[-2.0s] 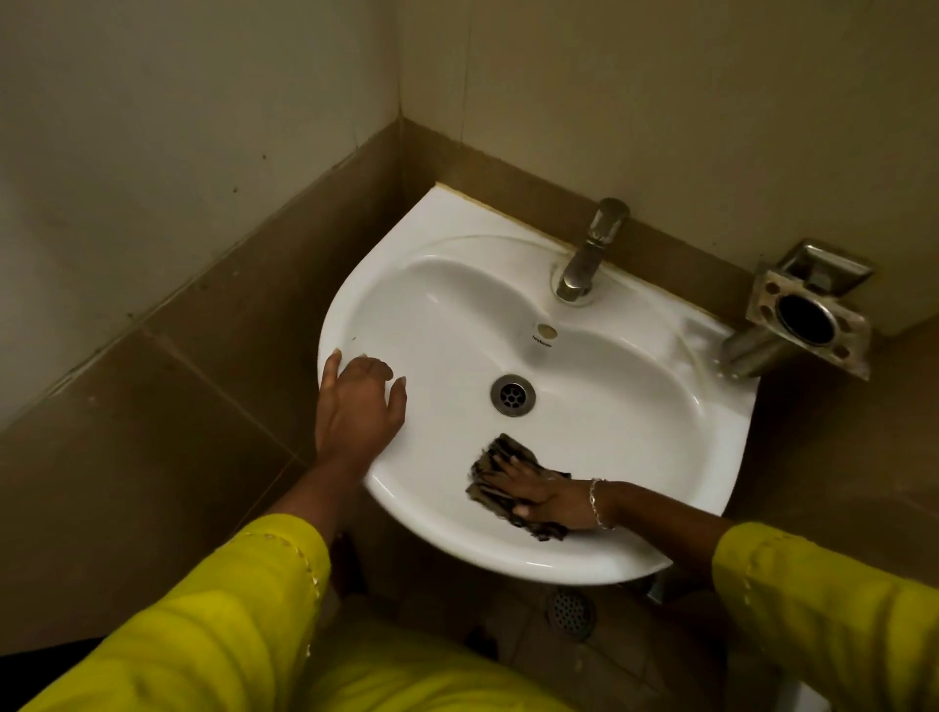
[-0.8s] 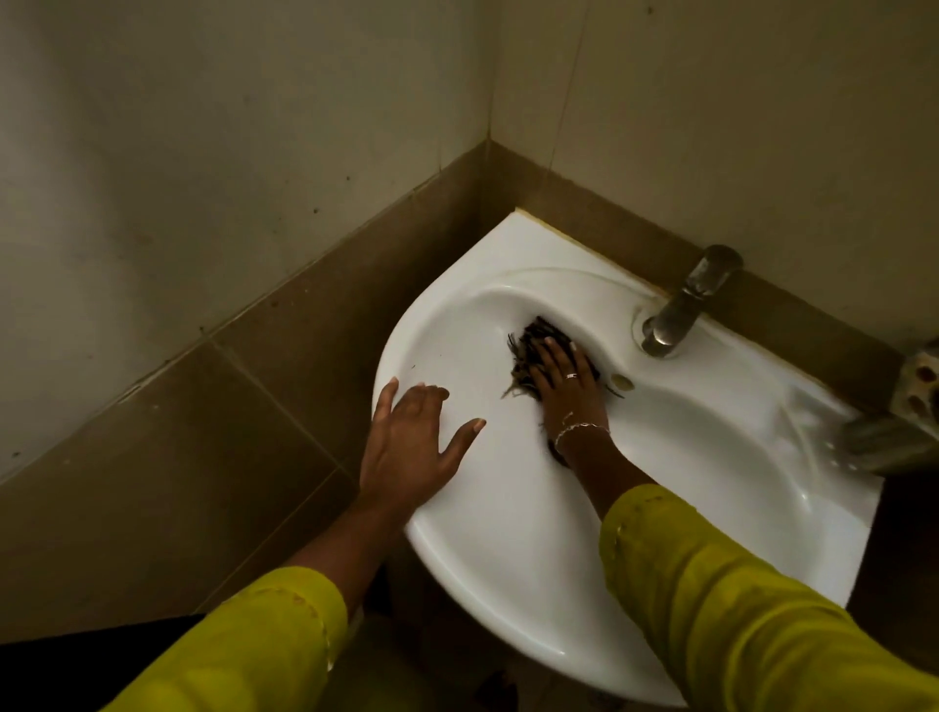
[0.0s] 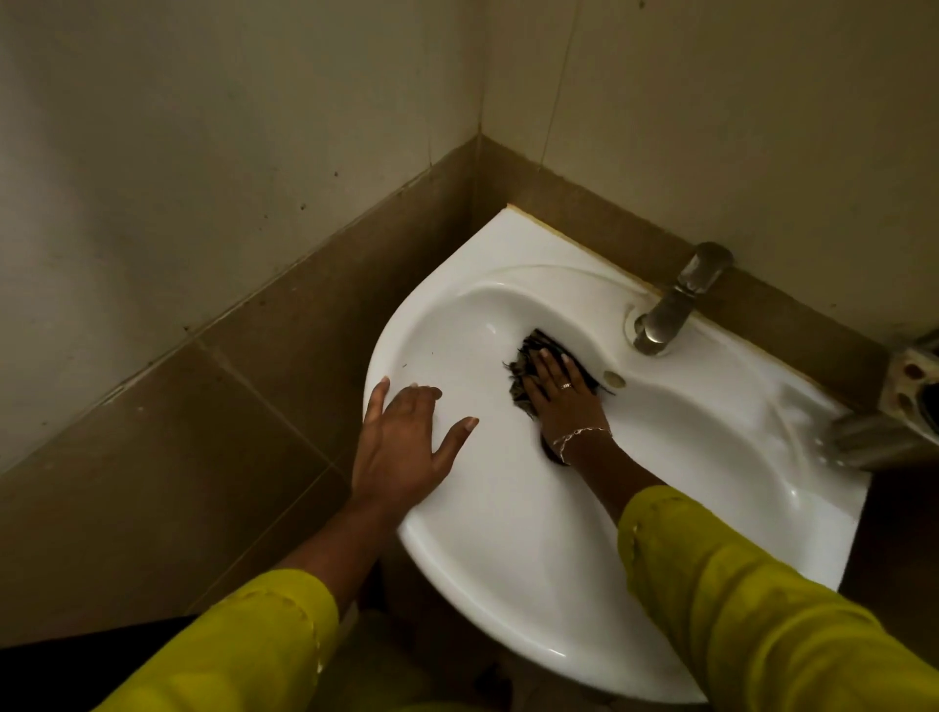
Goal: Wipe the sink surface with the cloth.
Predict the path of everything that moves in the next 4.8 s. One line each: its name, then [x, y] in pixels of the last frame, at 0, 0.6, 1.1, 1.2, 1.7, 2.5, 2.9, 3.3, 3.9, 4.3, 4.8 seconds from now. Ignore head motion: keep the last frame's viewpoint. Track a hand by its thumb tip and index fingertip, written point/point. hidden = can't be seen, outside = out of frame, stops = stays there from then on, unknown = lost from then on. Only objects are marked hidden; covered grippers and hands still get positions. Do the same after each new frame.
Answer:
dark checkered cloth: [549, 377] [463, 401] [498, 516] [524, 538] [656, 487] [629, 442] [615, 537] [527, 515] [529, 379] [511, 400] [569, 494]
right hand: [547, 411]/[549, 399] [433, 421]/[443, 380] [482, 557]/[461, 478] [518, 585]/[488, 504] [636, 506]/[610, 472] [643, 475]/[635, 453] [580, 561]/[574, 501] [510, 550]/[488, 485] [528, 434]/[510, 401] [500, 418]/[501, 373] [561, 519]/[535, 490]

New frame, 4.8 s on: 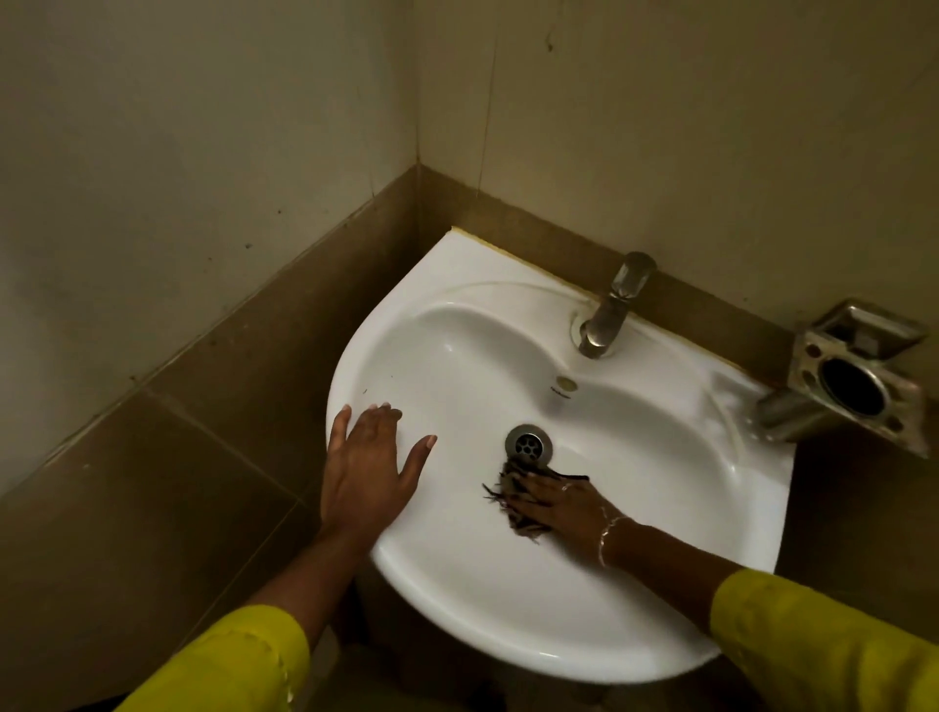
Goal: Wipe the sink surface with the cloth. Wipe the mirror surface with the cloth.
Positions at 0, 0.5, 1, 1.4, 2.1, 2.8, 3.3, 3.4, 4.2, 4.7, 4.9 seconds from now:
dark checkered cloth: [537, 498] [563, 465] [508, 357] [538, 398] [593, 463] [524, 479] [649, 284] [765, 159] hidden hidden hidden
left hand: [431, 427]/[393, 428] [429, 426]/[394, 427] [424, 426]/[395, 427] [419, 437]/[394, 426] [419, 440]/[394, 427] [416, 440]/[396, 431] [447, 412]/[414, 383] [465, 330]/[431, 249] unknown
right hand: [532, 523]/[505, 498] [581, 446]/[551, 431] [512, 393]/[486, 368] [566, 439]/[536, 409] [560, 477]/[555, 450] [517, 475]/[510, 453] [709, 340]/[644, 240] [881, 207]/[732, 119] unknown

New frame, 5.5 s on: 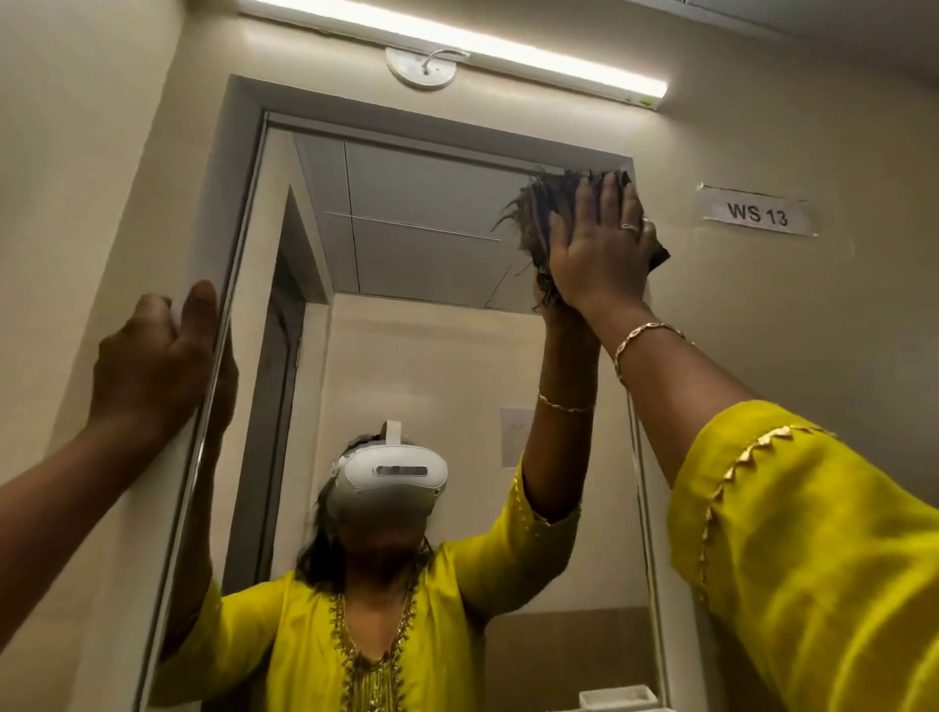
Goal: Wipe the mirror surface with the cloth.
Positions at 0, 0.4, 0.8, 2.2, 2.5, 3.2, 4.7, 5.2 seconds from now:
dark checkered cloth: [590, 235] [554, 220] [464, 206] [534, 220] [592, 233] [359, 196] [587, 270] [462, 288]
left hand: [208, 273]/[200, 328] [199, 274]/[219, 366] [193, 285]/[218, 370] unknown
right hand: [557, 214]/[587, 174] [518, 193]/[561, 159] [424, 175]/[472, 136] [496, 216]/[504, 161] [558, 212]/[582, 171] [302, 173]/[344, 123] [551, 255]/[573, 209] [410, 268]/[461, 222]

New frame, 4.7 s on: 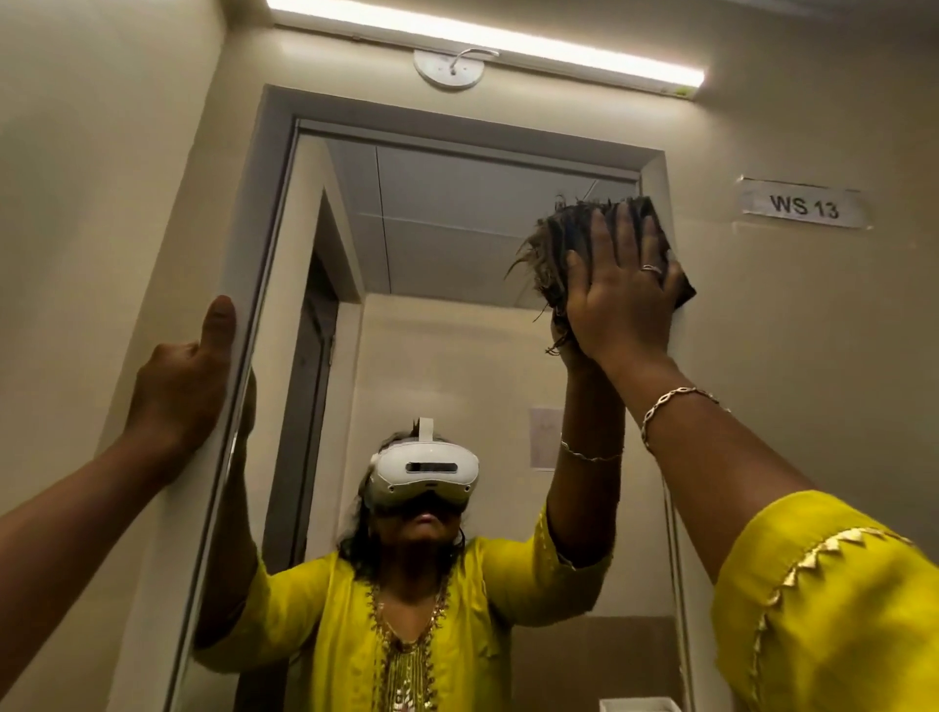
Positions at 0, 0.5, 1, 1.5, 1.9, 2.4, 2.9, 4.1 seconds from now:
dark checkered cloth: [613, 269] [484, 288] [347, 252] [386, 276] [553, 295] [625, 309] [437, 311] [492, 328]
left hand: [231, 294]/[243, 373] [225, 292]/[246, 376] [207, 296]/[240, 373] [206, 294]/[232, 378] [209, 296]/[231, 377] [210, 296]/[232, 373] [209, 294]/[237, 374] [195, 296]/[225, 379]
right hand: [576, 253]/[600, 206] [433, 269]/[484, 222] [287, 241]/[333, 184] [329, 282]/[350, 218] [504, 296]/[526, 237] [579, 297]/[617, 248] [383, 305]/[429, 247] [441, 318]/[485, 270]

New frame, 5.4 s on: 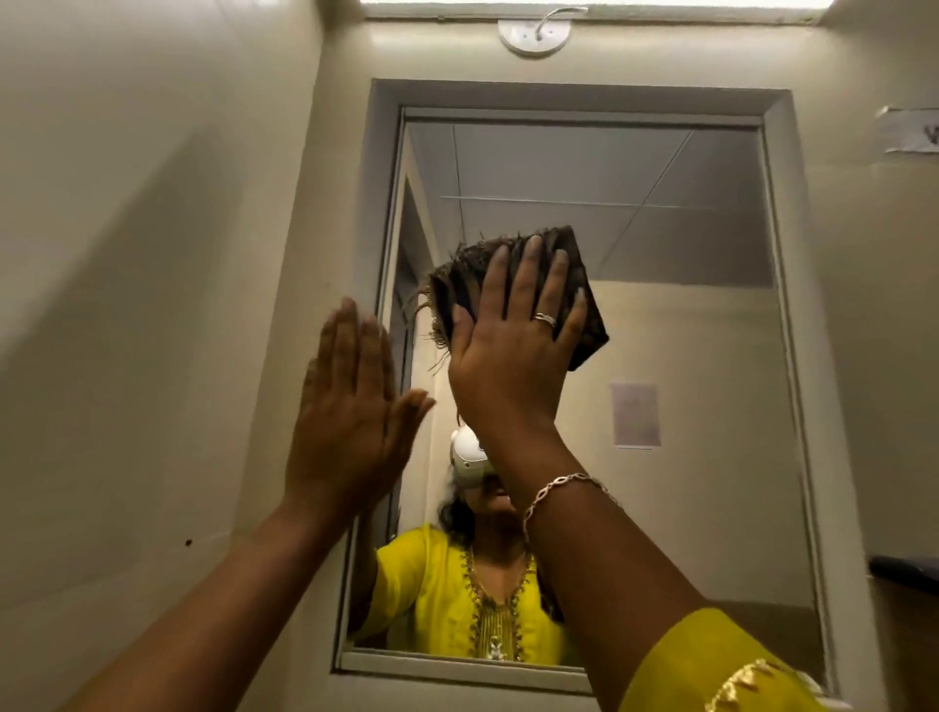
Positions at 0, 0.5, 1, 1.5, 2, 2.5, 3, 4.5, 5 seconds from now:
dark checkered cloth: [516, 304] [445, 294] [634, 326] [746, 342] [525, 351] [443, 333] [642, 362] [423, 391] [649, 424]
left hand: [424, 385]/[369, 315] [413, 374]/[361, 312] [428, 384]/[370, 313] [421, 381]/[359, 314] [419, 401]/[356, 312] [390, 390]/[350, 321] [429, 404]/[351, 322] [387, 498]/[342, 414] [411, 497]/[334, 417]
right hand: [466, 306]/[510, 259] [392, 303]/[428, 246] [583, 326]/[618, 268] [696, 323]/[749, 276] [471, 339]/[525, 298] [389, 336]/[432, 291] [597, 364]/[626, 306] [371, 415]/[406, 351] [601, 436]/[628, 367]

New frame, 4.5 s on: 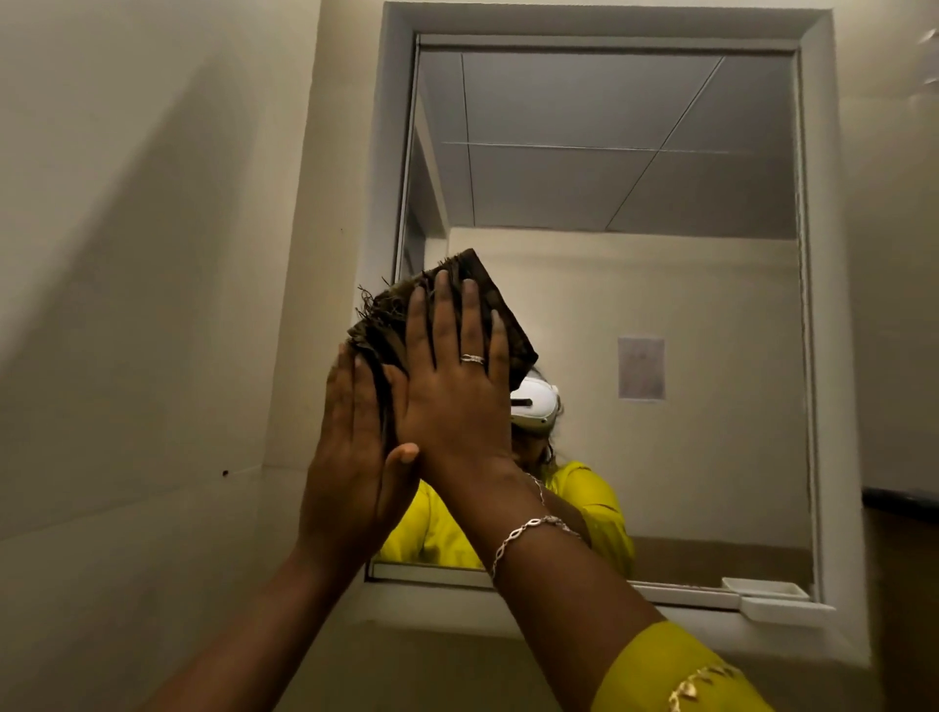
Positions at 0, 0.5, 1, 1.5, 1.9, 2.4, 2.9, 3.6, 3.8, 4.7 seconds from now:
dark checkered cloth: [445, 330] [665, 360] [766, 397] [512, 388] [453, 381] [605, 403] [772, 446] [503, 439] [433, 432] [703, 456]
left hand: [416, 426]/[369, 351] [436, 429]/[360, 355] [439, 430]/[361, 362] [414, 421]/[355, 361] [398, 426]/[353, 369] [420, 445]/[350, 374] [405, 463]/[341, 404] [393, 481]/[342, 419] [372, 484]/[341, 422] [381, 499]/[333, 438]
right hand: [396, 353]/[427, 292] [618, 372]/[646, 305] [710, 386]/[767, 335] [457, 399]/[504, 337] [396, 409]/[428, 342] [557, 433]/[576, 360] [722, 437]/[780, 379] [444, 456]/[494, 390] [377, 458]/[419, 387] [653, 476]/[677, 403]

